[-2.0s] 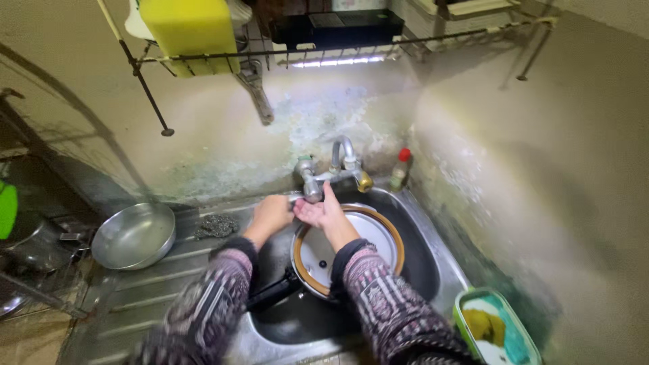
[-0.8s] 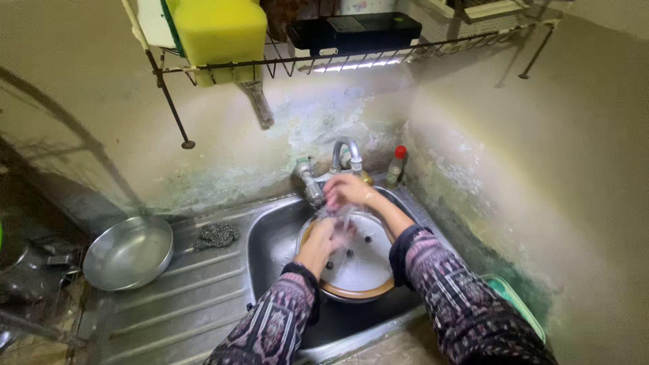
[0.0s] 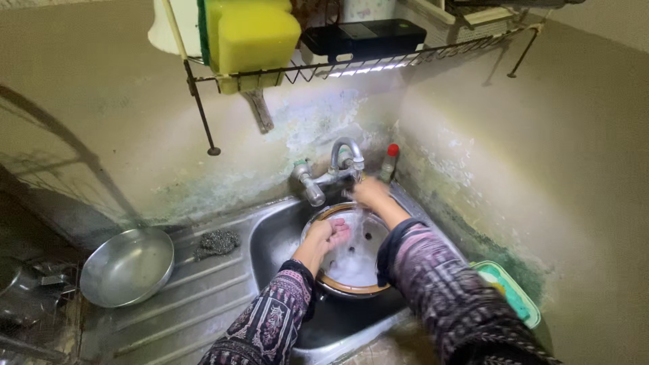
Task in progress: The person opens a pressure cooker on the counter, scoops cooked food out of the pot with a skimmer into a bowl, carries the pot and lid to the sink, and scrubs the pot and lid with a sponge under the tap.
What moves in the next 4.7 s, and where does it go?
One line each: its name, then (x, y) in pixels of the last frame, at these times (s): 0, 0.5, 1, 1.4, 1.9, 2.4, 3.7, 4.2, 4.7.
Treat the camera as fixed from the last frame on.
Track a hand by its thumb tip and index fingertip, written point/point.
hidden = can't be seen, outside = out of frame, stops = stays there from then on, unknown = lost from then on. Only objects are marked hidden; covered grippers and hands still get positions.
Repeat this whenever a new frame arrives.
brown rubber gasket ring: (350, 249) (350, 249) (350, 249) (350, 249) (350, 249) (350, 249) (363, 224) (347, 230) (340, 232)
small yellow-green scrub sponge: (498, 289) (498, 289) (498, 289) (498, 289) (498, 289) (474, 287) (420, 252) (390, 253) (342, 219)
left hand: (340, 219)/(348, 218) (336, 263)/(330, 261) (334, 266)/(330, 263) (334, 266)/(333, 261) (361, 263)/(356, 248) (462, 290)/(464, 275) (389, 228)/(386, 224) (326, 224)/(327, 206) (327, 228)/(328, 210)
right hand: (343, 201)/(344, 199) (318, 183)/(323, 198) (328, 184)/(319, 201) (316, 183)/(314, 198) (362, 246)/(357, 242) (489, 281)/(492, 271) (447, 252)/(438, 247) (401, 252)/(399, 240) (353, 223)/(353, 212)

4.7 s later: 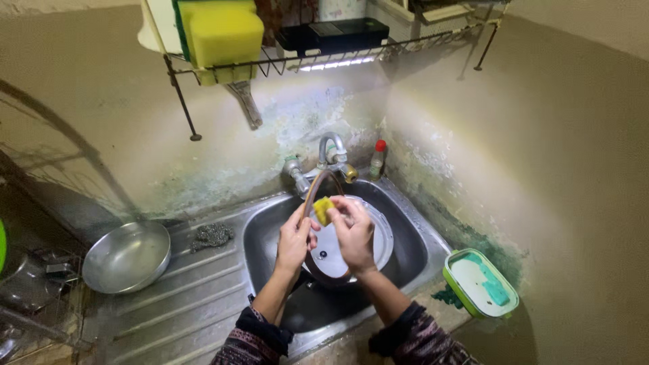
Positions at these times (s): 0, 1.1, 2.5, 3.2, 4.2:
brown rubber gasket ring: (327, 225) (345, 237) stops
small yellow-green scrub sponge: (323, 210) (368, 205) (355, 209) (343, 210) (360, 208)
left hand: (309, 219)/(312, 202) (330, 221)/(339, 215) (328, 219)/(335, 214) (328, 220)/(335, 215) (322, 224)/(329, 217)
right hand: (329, 211)/(329, 200) (372, 206)/(367, 194) (363, 211)/(356, 199) (353, 211)/(344, 201) (367, 211)/(361, 200)

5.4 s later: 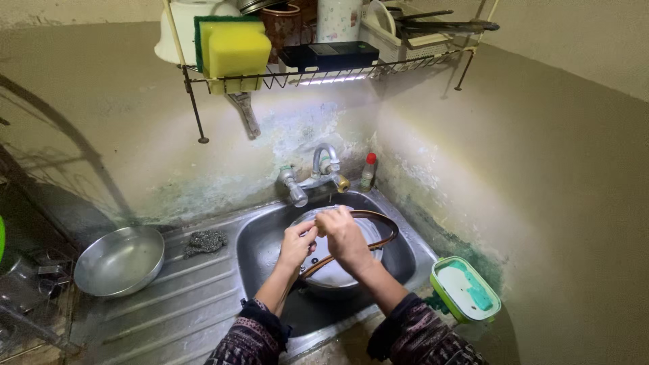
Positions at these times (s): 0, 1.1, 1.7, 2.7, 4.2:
small yellow-green scrub sponge: (320, 221) (363, 205) (377, 209) (314, 229) (339, 212)
right hand: (326, 230)/(322, 226) (364, 209)/(363, 198) (376, 209)/(375, 202) (325, 232)/(315, 221) (344, 213)/(339, 206)

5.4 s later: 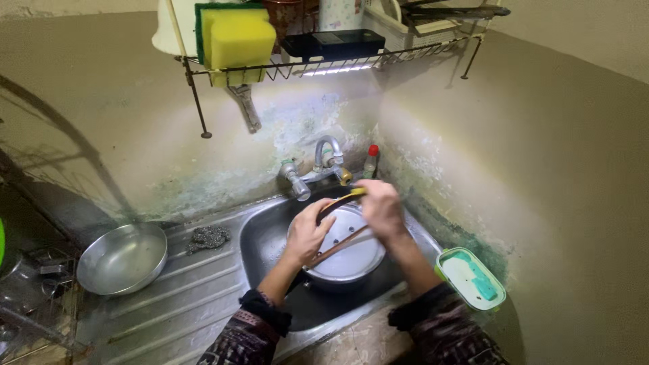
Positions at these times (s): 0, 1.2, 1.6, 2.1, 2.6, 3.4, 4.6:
small yellow-green scrub sponge: (358, 192) hidden (354, 190) (362, 191) (358, 190) (319, 209) (365, 198)
left hand: (331, 216)/(331, 205) (315, 215)/(323, 212) (314, 217)/(322, 210) (311, 218)/(318, 207) (311, 220)/(318, 209) (308, 222)/(316, 212) (306, 222)/(314, 213)
right hand: (367, 194)/(359, 182) (326, 220)/(321, 215) (359, 194)/(353, 182) (364, 191)/(361, 180) (361, 190)/(357, 180) (329, 213)/(321, 202) (369, 200)/(367, 189)

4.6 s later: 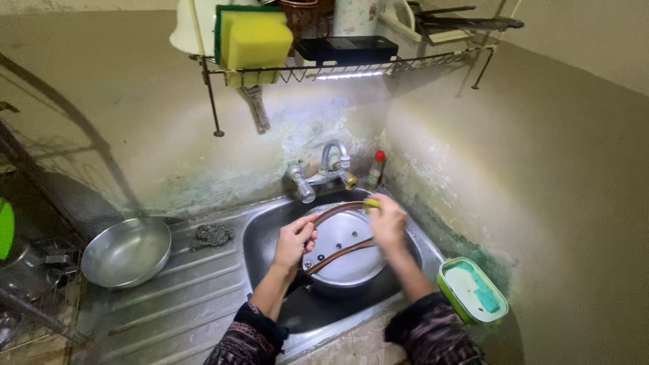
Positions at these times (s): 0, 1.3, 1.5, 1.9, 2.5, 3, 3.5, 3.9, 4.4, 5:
brown rubber gasket ring: (345, 233) (336, 233) (340, 234) (336, 234) (338, 235) (333, 236) (324, 236) stops
small yellow-green scrub sponge: (371, 204) (363, 192) (330, 204) (361, 191) (342, 198) (349, 194) (348, 191) (347, 193) (353, 192) (357, 188)
right hand: (375, 206)/(373, 195) (362, 192)/(360, 181) (341, 206)/(331, 193) (362, 193)/(359, 180) (352, 202)/(344, 190) (355, 198)/(350, 186) (350, 196)/(347, 185) (348, 195)/(344, 184) (353, 193)/(350, 181) (358, 188)/(356, 177)

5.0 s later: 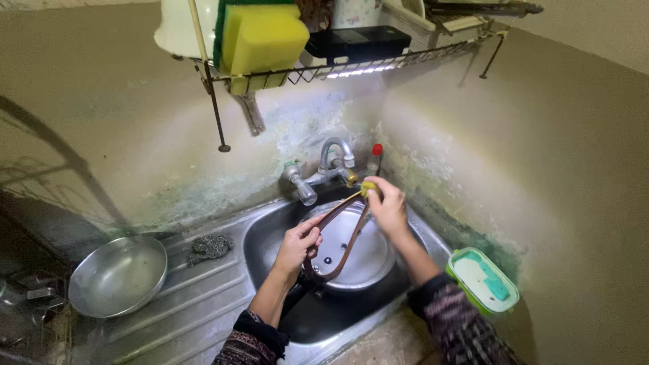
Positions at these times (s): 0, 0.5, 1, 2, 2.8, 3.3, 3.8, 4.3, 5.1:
brown rubber gasket ring: (337, 237) (340, 235) (342, 233) (346, 230) (349, 236) (351, 235) (349, 237) (348, 240) (348, 232)
small yellow-green scrub sponge: (369, 189) (372, 187) (379, 185) (374, 189) (380, 185) (390, 187) (385, 187) (368, 192) (394, 191)
left hand: (319, 229)/(326, 216) (321, 225)/(329, 213) (325, 226)/(331, 214) (332, 205)/(336, 200) (324, 213)/(333, 208) (324, 215)/(333, 219) (317, 216)/(325, 221) (318, 221)/(325, 225) (315, 208)/(323, 212)
right hand: (370, 189)/(367, 177) (373, 186)/(370, 175) (378, 185)/(377, 174) (375, 192)/(373, 178) (381, 187)/(377, 175) (390, 185)/(386, 175) (384, 188)/(380, 177) (372, 197)/(368, 184) (392, 189)/(391, 178)

